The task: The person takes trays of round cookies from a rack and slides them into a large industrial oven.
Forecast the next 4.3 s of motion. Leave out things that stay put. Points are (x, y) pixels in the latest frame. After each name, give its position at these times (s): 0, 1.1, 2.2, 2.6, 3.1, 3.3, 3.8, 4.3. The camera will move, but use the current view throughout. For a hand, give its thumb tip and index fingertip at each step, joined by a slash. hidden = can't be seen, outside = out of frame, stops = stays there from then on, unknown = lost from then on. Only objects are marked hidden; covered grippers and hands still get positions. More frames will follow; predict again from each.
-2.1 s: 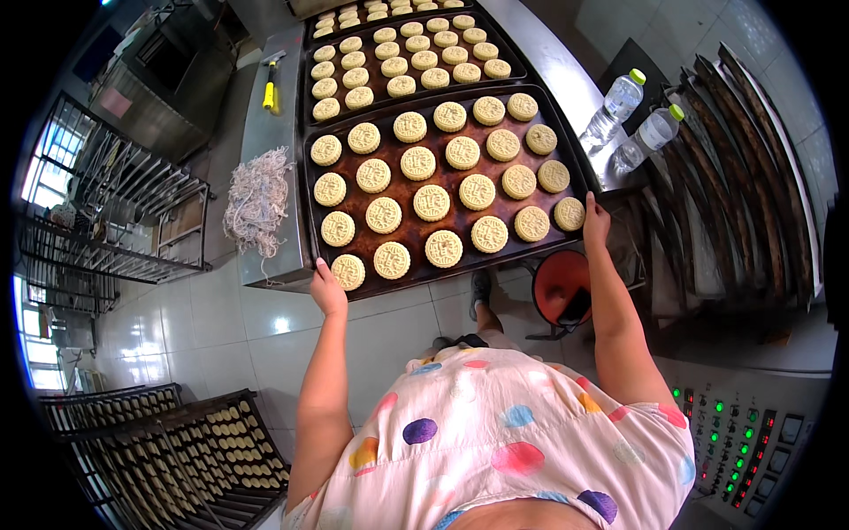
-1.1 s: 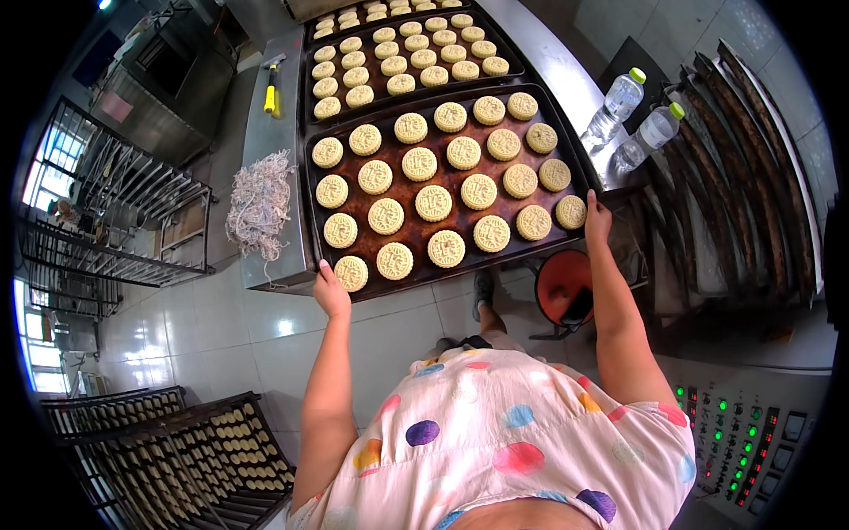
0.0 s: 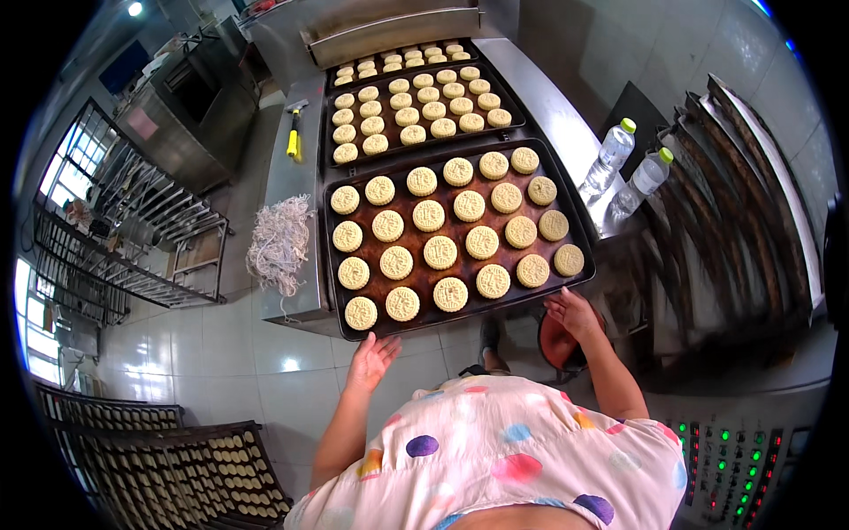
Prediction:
black baking tray of round cookies: (455, 233) (450, 207) (448, 203) (448, 201) stops
left hand: (370, 332)/(383, 332) (366, 295)/(371, 292) (352, 292)/(358, 293) (353, 290)/(359, 291) (298, 311)/(302, 324) (290, 293)/(293, 325) (289, 299)/(296, 328) (289, 300)/(295, 330)
right hand: (568, 285)/(558, 288) (551, 249)/(551, 247) (552, 245)/(548, 249) (552, 243)/(549, 248) (579, 254)/(571, 264) (571, 247)/(569, 269) (571, 254)/(570, 277) (571, 255)/(567, 278)

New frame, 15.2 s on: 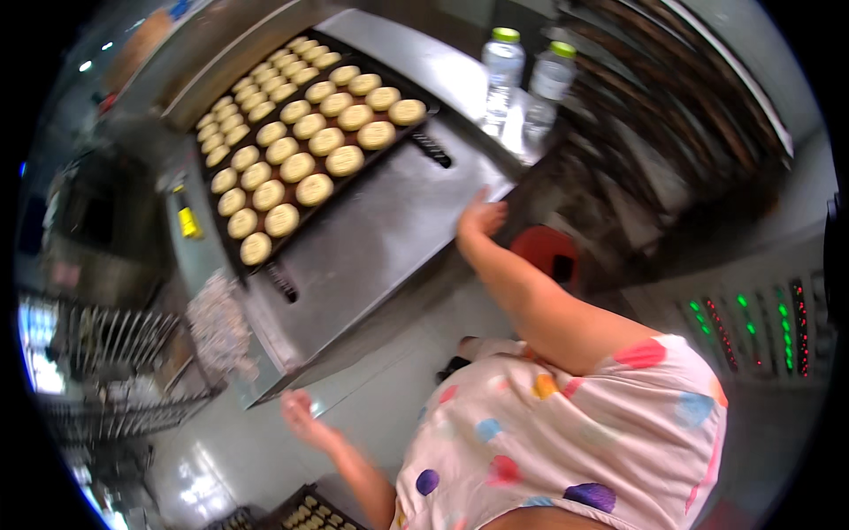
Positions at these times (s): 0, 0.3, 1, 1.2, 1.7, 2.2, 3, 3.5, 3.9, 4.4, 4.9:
left hand: (287, 405)/(289, 397) (282, 460)/(255, 428) (288, 438)/(266, 406) (287, 440)/(265, 408) (281, 447)/(258, 414) (280, 459)/(255, 426) (399, 466)/(382, 462) (433, 509)/(430, 509) outside outside outside
right hand: (485, 187)/(498, 206) (484, 189)/(501, 204) (487, 188)/(501, 206) (488, 190)/(503, 206) (488, 192)/(503, 207) (489, 190)/(503, 207) (480, 217)/(488, 222) (464, 344)/(464, 346) (390, 476)/(392, 468) (341, 497)/(344, 494) (327, 512)/(329, 510)

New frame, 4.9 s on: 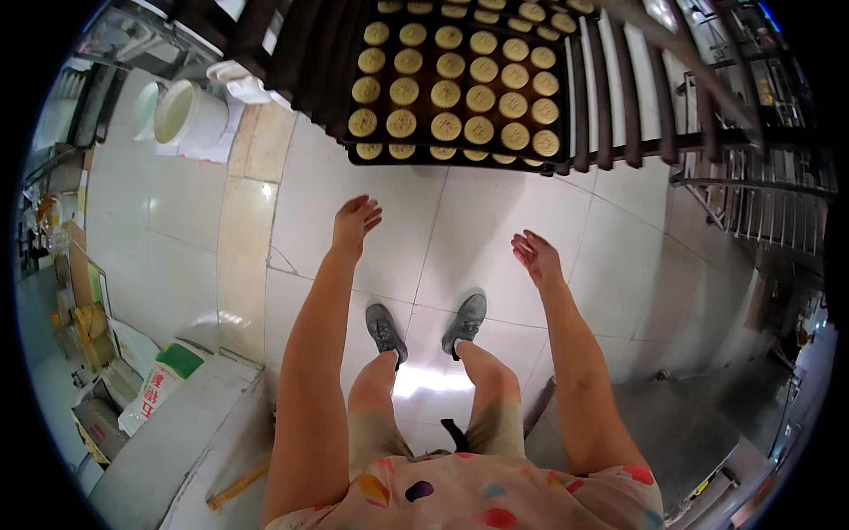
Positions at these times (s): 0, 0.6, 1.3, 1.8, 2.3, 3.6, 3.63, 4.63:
black baking tray of round cookies: (458, 86) (445, 95) (439, 152) (439, 330) (495, 441) outside outside outside
round patterned cookie: (446, 127) (440, 129) (427, 204) (420, 392) (432, 496) (403, 508) (404, 507) (414, 509)
left hand: (369, 201)/(369, 197) (367, 139)/(368, 131) (319, 160)/(331, 172) (294, 334)/(303, 357) (283, 393)/(303, 379) (587, 391)/(557, 364) (589, 393)/(561, 365) (529, 341)/(490, 347)
right hand: (531, 236)/(525, 231) (524, 151)/(524, 148) (573, 188)/(557, 194) (570, 353)/(555, 373) (570, 475)/(544, 471) outside outside outside

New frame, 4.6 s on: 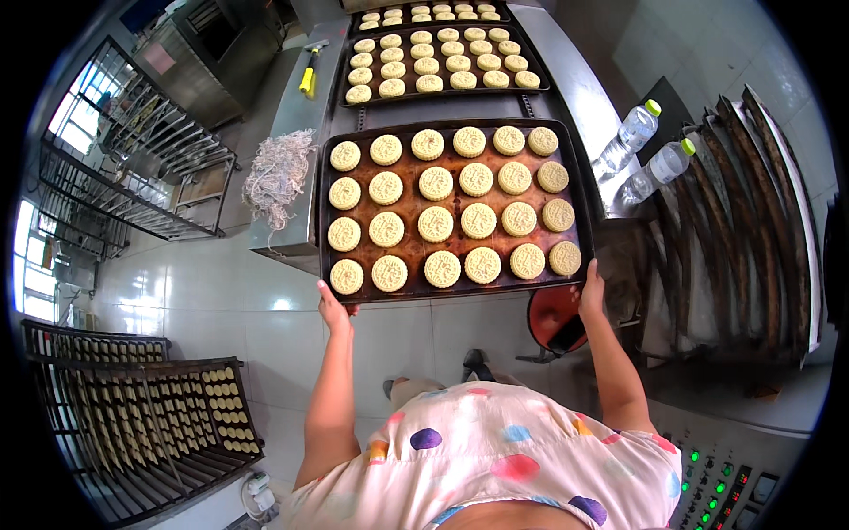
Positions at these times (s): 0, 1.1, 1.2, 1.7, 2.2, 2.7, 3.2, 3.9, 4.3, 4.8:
black baking tray of round cookies: (454, 207) (452, 200) (452, 202) (461, 200) (457, 185) stops
round patterned cookie: (442, 269) (447, 257) (446, 258) (449, 255) (446, 251) (444, 244) (447, 239) (440, 231) stops
left hand: (320, 281)/(344, 290) (320, 268)/(349, 273) (318, 267)/(346, 273) (317, 272)/(341, 280) (329, 283)/(354, 292) (316, 299)/(311, 303) (311, 264)/(304, 276) stops
right hand: (596, 260)/(579, 274) (596, 249)/(583, 262) (595, 250)/(583, 264) (589, 256)/(584, 262) (558, 269)/(559, 269) (430, 259)/(446, 231) (437, 252)/(446, 228) (541, 268)/(544, 258) (624, 252)/(619, 262) (628, 253)/(615, 269)

